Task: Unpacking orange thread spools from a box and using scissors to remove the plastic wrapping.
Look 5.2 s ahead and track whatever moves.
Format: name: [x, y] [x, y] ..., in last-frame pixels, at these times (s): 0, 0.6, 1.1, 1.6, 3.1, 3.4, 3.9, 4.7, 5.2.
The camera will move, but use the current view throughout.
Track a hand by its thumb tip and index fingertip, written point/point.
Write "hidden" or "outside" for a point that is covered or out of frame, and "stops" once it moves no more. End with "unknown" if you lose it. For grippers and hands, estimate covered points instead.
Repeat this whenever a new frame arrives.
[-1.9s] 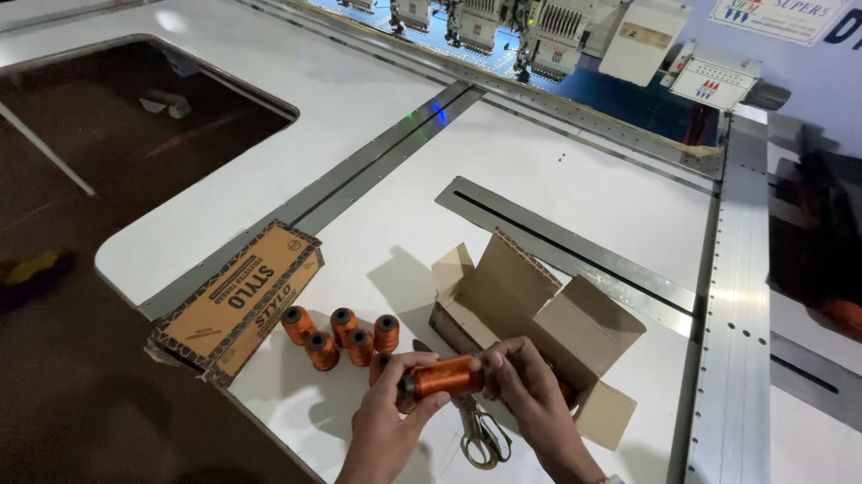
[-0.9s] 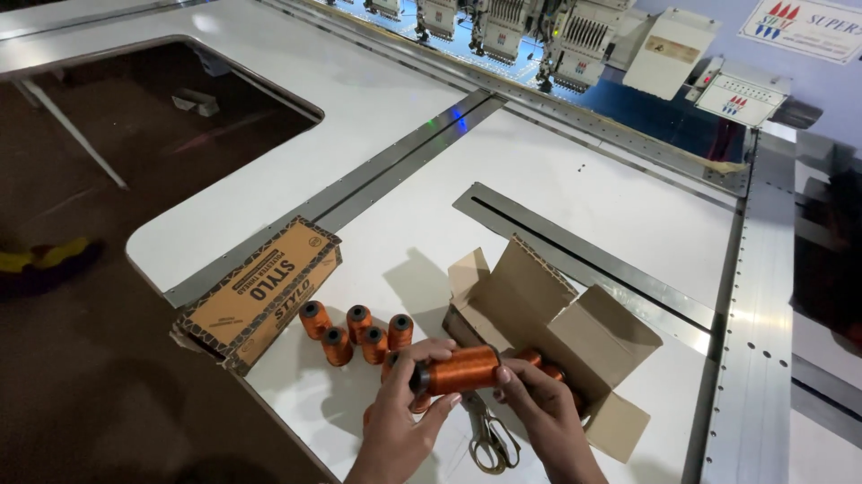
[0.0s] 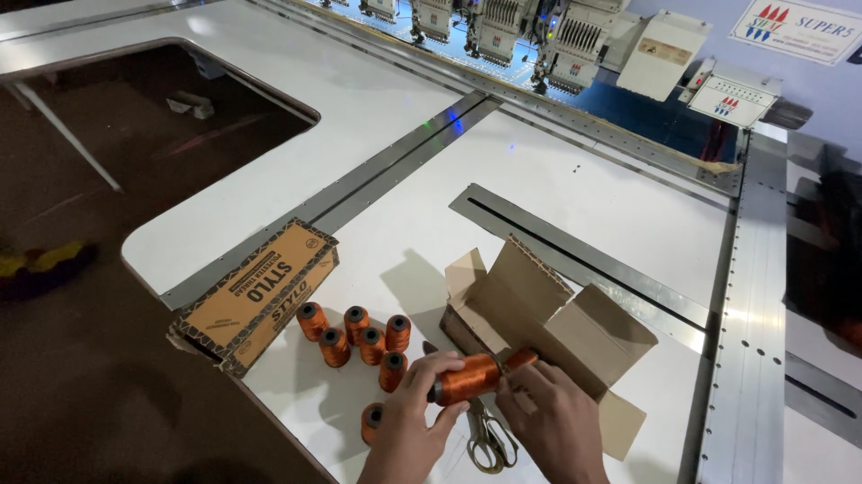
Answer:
orange thread spool: [466, 379] [448, 367] [462, 371] [441, 350] [447, 368] [451, 366] [460, 374] [456, 368] [448, 376]
left hand: [464, 403]/[465, 365] [453, 386]/[442, 353] [463, 398]/[455, 355] [442, 364]/[424, 343] [450, 371]/[432, 364] [455, 373]/[432, 365] [469, 385]/[444, 374] [436, 359]/[436, 365] [438, 362]/[437, 362]
right hand: [504, 386]/[509, 387] [510, 372]/[502, 363] [506, 374]/[509, 373] [504, 394]/[508, 384] [516, 370]/[506, 364] [498, 378]/[499, 365] [504, 380]/[511, 376] [508, 389]/[518, 388] [551, 364]/[541, 378]

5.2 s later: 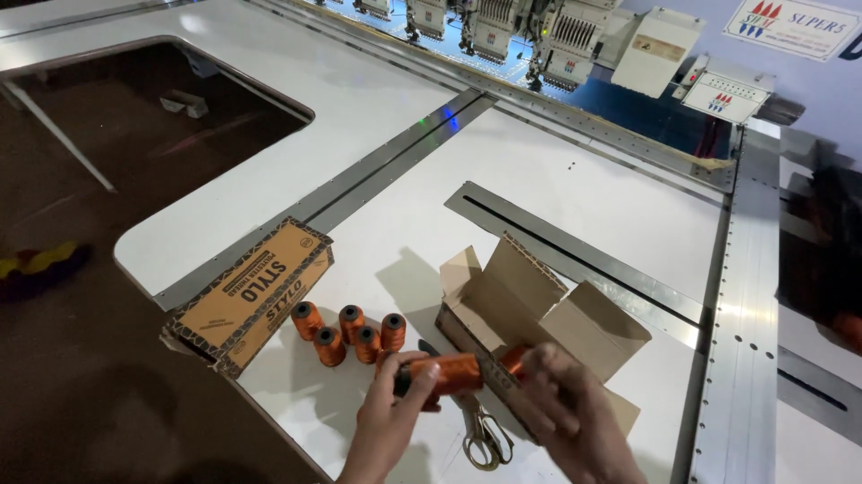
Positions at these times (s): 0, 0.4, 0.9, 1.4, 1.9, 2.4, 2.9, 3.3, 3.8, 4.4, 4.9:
orange thread spool: [442, 375] [430, 329] [505, 315] [503, 308] [499, 304] [505, 351] stops
orange thread spool: hidden [416, 392] [416, 390] [416, 388] [418, 388] [419, 381] [426, 364] [442, 368] [452, 369] [461, 367] [448, 380]
open cardboard box: [537, 343] [537, 343] [537, 343] [537, 343] [537, 343] [537, 343] [535, 341] [546, 372] stops
left hand: [433, 361]/[432, 360] [390, 333]/[404, 337] [475, 361]/[468, 353] [428, 408]/[423, 368] [417, 402]/[426, 376] [419, 392]/[422, 363] [425, 368]/[408, 334] [428, 372]/[424, 345] [435, 374]/[428, 344] [430, 369]/[430, 341] [438, 378]/[434, 363]
right hand: [545, 361]/[535, 376] [491, 432]/[486, 438] [524, 331]/[514, 330] [507, 340]/[497, 314] [512, 317]/[529, 299] [523, 351]/[534, 343] [490, 378]/[490, 370] [497, 402]/[492, 389] [480, 394]/[482, 346] [499, 386]/[489, 365] [489, 390]/[476, 388]

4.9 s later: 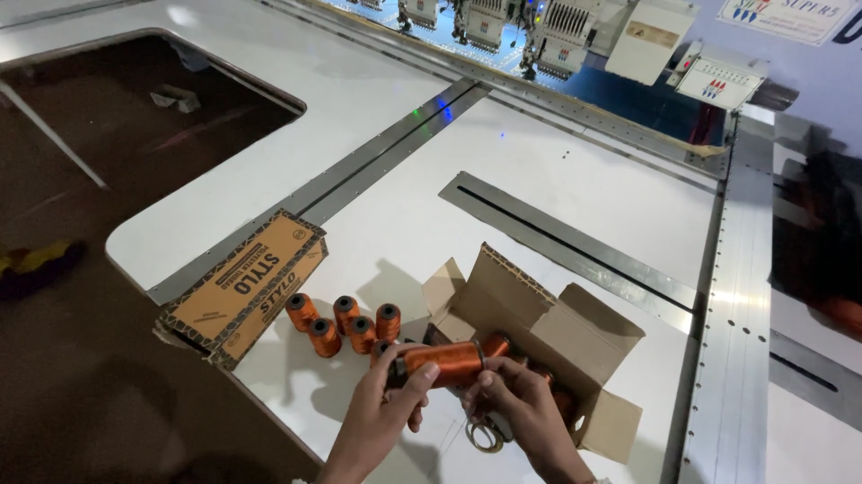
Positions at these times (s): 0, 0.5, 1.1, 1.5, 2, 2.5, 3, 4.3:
orange thread spool: [442, 364] [423, 357] [398, 352] [398, 356] [390, 359] [372, 336] [375, 328] [390, 337]
brass-handled scissors: [477, 422] [477, 422] [471, 392] [472, 392] [454, 407] [456, 368] [450, 359] [462, 381]
left hand: [431, 362]/[427, 348] [405, 346]/[414, 372] [379, 339]/[390, 364] [380, 337]/[395, 350] [375, 338]/[386, 348] [355, 319]/[372, 330] [352, 315]/[371, 321] [372, 324]/[386, 357]
right hand: [483, 373]/[470, 372] [489, 410]/[480, 399] [502, 429]/[494, 412] [507, 428]/[501, 421] [456, 421]/[466, 445] [451, 409]/[488, 425] [437, 416]/[474, 418] [467, 415]/[479, 421]

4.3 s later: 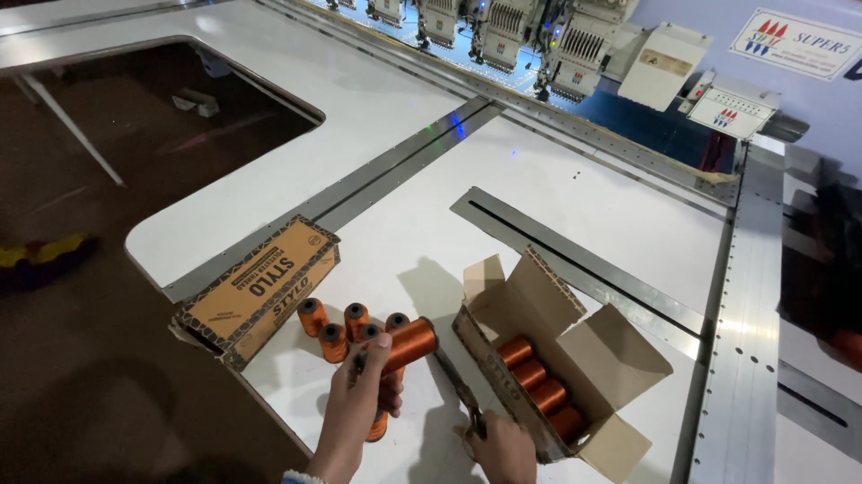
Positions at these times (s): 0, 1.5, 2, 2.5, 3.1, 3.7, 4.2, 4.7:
orange thread spool: [401, 346] [421, 343] [423, 370] [502, 339] [497, 345] [499, 335] stops
orange thread spool: hidden hidden hidden [377, 415] [378, 407] [393, 377] [433, 353] [437, 365]
left hand: [384, 332]/[396, 365] [408, 352]/[416, 332] [397, 333]/[426, 371] [452, 350]/[459, 372] [402, 411]/[389, 399] [393, 379]/[389, 366] [429, 368]/[428, 340] [443, 387]/[436, 352]
right hand: [469, 430]/[481, 437] [487, 382]/[492, 388] [535, 348]/[526, 359] [507, 346]/[504, 329] [507, 344]/[491, 327] [505, 332]/[497, 326] [470, 382]/[464, 377] [472, 384]/[470, 376]

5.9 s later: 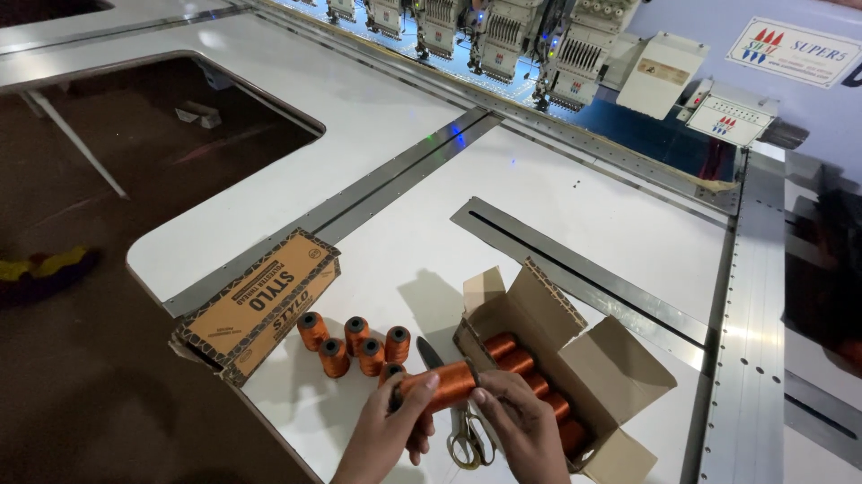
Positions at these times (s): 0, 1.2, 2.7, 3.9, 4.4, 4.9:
orange thread spool: [438, 387] [453, 380] [505, 299] [483, 336] stops
orange thread spool: [392, 375] hidden [394, 378] [390, 383] [425, 357] [448, 374]
left hand: [435, 372]/[435, 400] [454, 399]/[441, 360] [405, 388]/[403, 370] [395, 394]/[396, 362] [402, 366]/[398, 331] [431, 368]/[434, 343]
right hand: [477, 393]/[467, 388] [480, 400]/[475, 378] [502, 320]/[507, 288] [495, 335]/[498, 332] [471, 362]/[455, 346] [484, 396]/[486, 350]

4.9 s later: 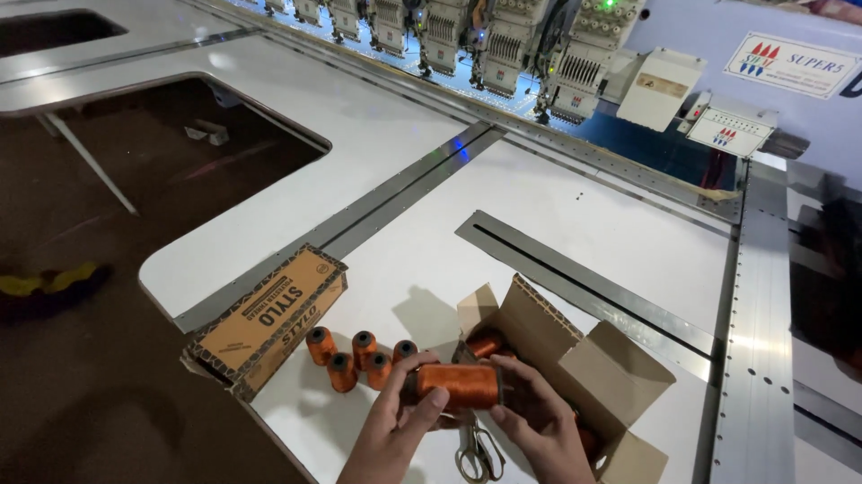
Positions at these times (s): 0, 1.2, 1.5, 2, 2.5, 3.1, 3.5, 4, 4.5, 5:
orange thread spool: [455, 386] [454, 384] [438, 373] [449, 426] [451, 409] [558, 397] [569, 426] [583, 449] [611, 452] [618, 440]
orange thread spool: [379, 370] [379, 370] [379, 370] [379, 370] [379, 370] [379, 370] [378, 373] [375, 377] [429, 395] [484, 406]
left hand: [438, 381]/[441, 355] [449, 410]/[446, 382] [427, 395]/[414, 361] [421, 380]/[437, 396] [422, 376]/[441, 394] [408, 403]/[404, 407] [385, 393]/[379, 367] [381, 388]/[378, 362] [441, 407]/[432, 376] [477, 415]/[478, 385]
right hand: [491, 407]/[491, 362] [514, 399]/[498, 388] [509, 416]/[494, 408] [557, 362]/[556, 363] [478, 462]/[473, 420] [572, 419]/[559, 374] [590, 458]/[555, 424] [602, 466]/[566, 440] [607, 426]/[593, 403] [523, 411]/[510, 372]

